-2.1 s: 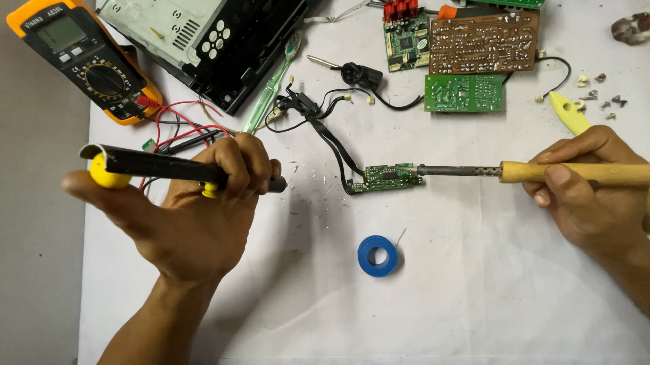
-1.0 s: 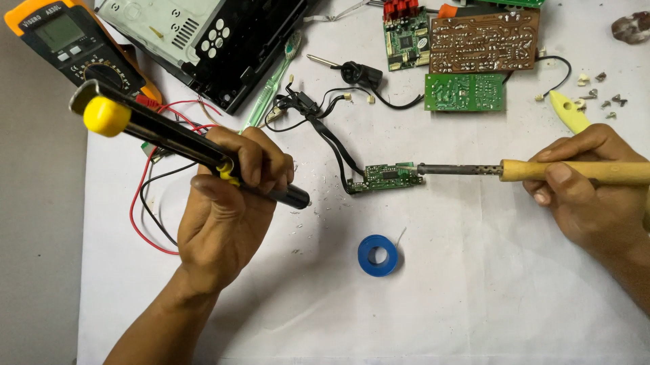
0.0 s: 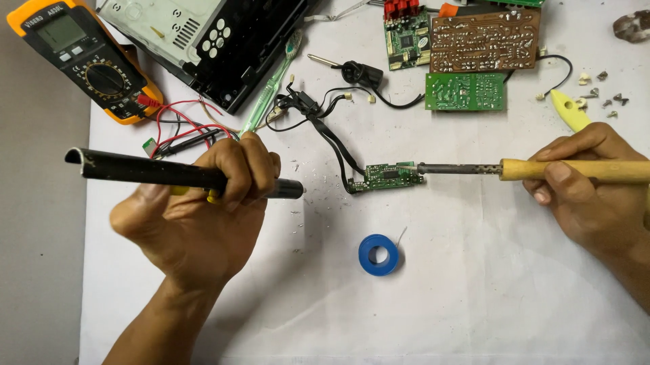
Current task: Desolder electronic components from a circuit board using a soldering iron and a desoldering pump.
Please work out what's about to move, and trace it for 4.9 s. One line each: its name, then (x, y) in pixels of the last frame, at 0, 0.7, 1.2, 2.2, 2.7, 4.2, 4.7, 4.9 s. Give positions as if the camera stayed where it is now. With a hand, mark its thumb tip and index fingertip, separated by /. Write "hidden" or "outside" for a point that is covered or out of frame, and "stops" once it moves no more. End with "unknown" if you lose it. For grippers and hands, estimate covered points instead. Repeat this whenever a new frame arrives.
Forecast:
black and yellow desoldering pump: (193, 175) (221, 147) (255, 147) (291, 145) (299, 149) (286, 159) (308, 171) (312, 173)
wooden-handled soldering iron: (527, 170) (525, 187) stops
left hand: (159, 186)/(219, 202) (230, 159)/(254, 153) (259, 155)/(280, 147) (293, 149)/(300, 142) (300, 154)/(307, 145) (297, 169)/(296, 151) (324, 182)/(318, 162) (330, 185)/(324, 162)
right hand: (551, 163)/(553, 162) (546, 172)/(553, 179) (540, 174)/(545, 179) stops

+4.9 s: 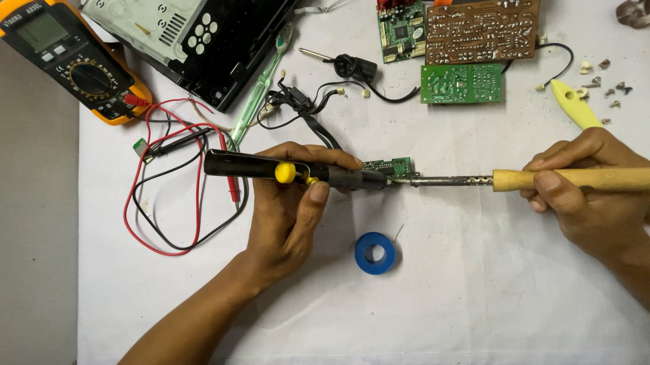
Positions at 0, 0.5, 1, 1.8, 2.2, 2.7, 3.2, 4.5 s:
black and yellow desoldering pump: (301, 172) (304, 174) (248, 167) (347, 245) (346, 251) (342, 241) (335, 228) (339, 227)
wooden-handled soldering iron: (519, 180) (519, 180) (531, 175) (534, 176) (523, 183) stops
blue solder wire spool: (375, 252) (375, 252) (375, 252) (375, 252) (369, 245) (365, 230) (357, 212) (363, 210)
left hand: (319, 185)/(313, 161) (324, 185)/(315, 163) (253, 171)/(255, 156) (383, 275)/(376, 225) (368, 251)/(380, 229) (350, 245)/(379, 216) (344, 231)/(368, 198) (355, 231)/(373, 195)
right hand: (539, 167)/(548, 170) (538, 167)/(547, 170) (557, 161)/(561, 166) (559, 160)/(566, 165) (544, 169)/(552, 174) stops

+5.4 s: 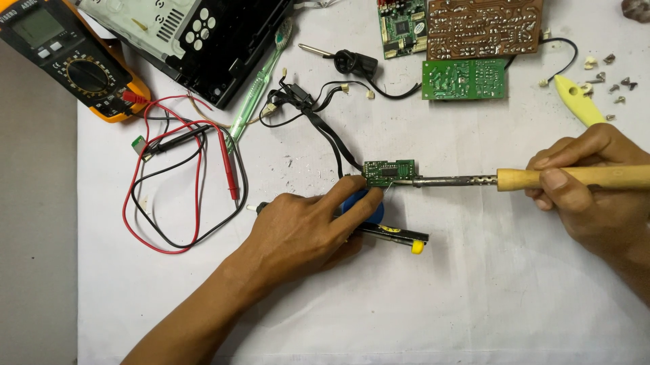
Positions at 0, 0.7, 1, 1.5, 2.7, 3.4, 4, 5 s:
black and yellow desoldering pump: (339, 224) (340, 223) (340, 223) (344, 240) (294, 178) (168, 178) (186, 141) (202, 156)
wooden-handled soldering iron: (523, 179) (523, 180) (523, 180) (532, 174) (537, 166) (536, 163) (536, 163) (532, 168)
blue solder wire spool: (363, 207) (363, 208) (363, 208) (368, 232) (371, 244) stops
left hand: (356, 227)/(374, 192) (357, 226)/(373, 193) (358, 228)/(373, 193) (366, 249)/(380, 219) (310, 217)/(294, 200) (147, 190)/(184, 202) (175, 143)/(203, 133) (162, 159)/(210, 156)
right hand: (545, 166)/(556, 169) (544, 165)/(554, 169) (544, 166)/(555, 169) (557, 160)/(563, 166) (563, 153)/(569, 155) (566, 149)/(569, 151) (563, 149)/(566, 152) (559, 156)/(565, 159)

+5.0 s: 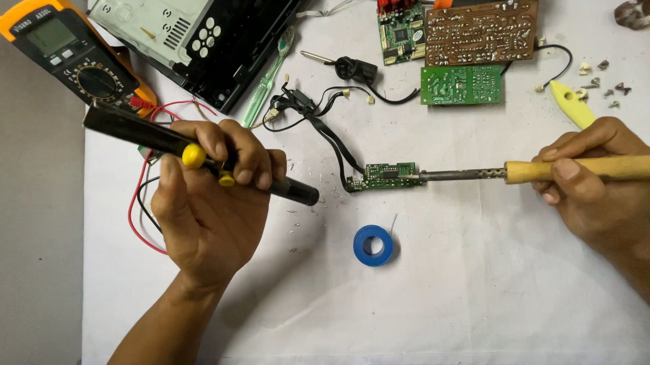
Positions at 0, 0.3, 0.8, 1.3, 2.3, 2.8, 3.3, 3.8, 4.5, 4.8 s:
black and yellow desoldering pump: (211, 159) (236, 161) (315, 199) (320, 205) (231, 187) (249, 178) (269, 186) (281, 188) stops
wooden-handled soldering iron: (531, 171) (526, 180) (531, 175) (527, 176) (528, 184) (544, 199) (539, 191) (522, 199) stops
left hand: (174, 161)/(218, 159) (258, 168)/(244, 152) (332, 204)/(337, 174) (340, 205)/(349, 175) (264, 192)/(231, 181) (275, 189)/(249, 174) (289, 194)/(266, 185) (294, 197)/(277, 181) (295, 193)/(280, 177) (296, 193)/(281, 177)
right hand: (557, 159)/(563, 162) (550, 166)/(556, 168) (556, 164)/(564, 164) (550, 163)/(554, 166) (557, 177)/(561, 171) (556, 195)/(564, 218) (554, 189)/(548, 215) (528, 195)/(539, 199) (524, 194)/(533, 195) (524, 194)/(533, 194)

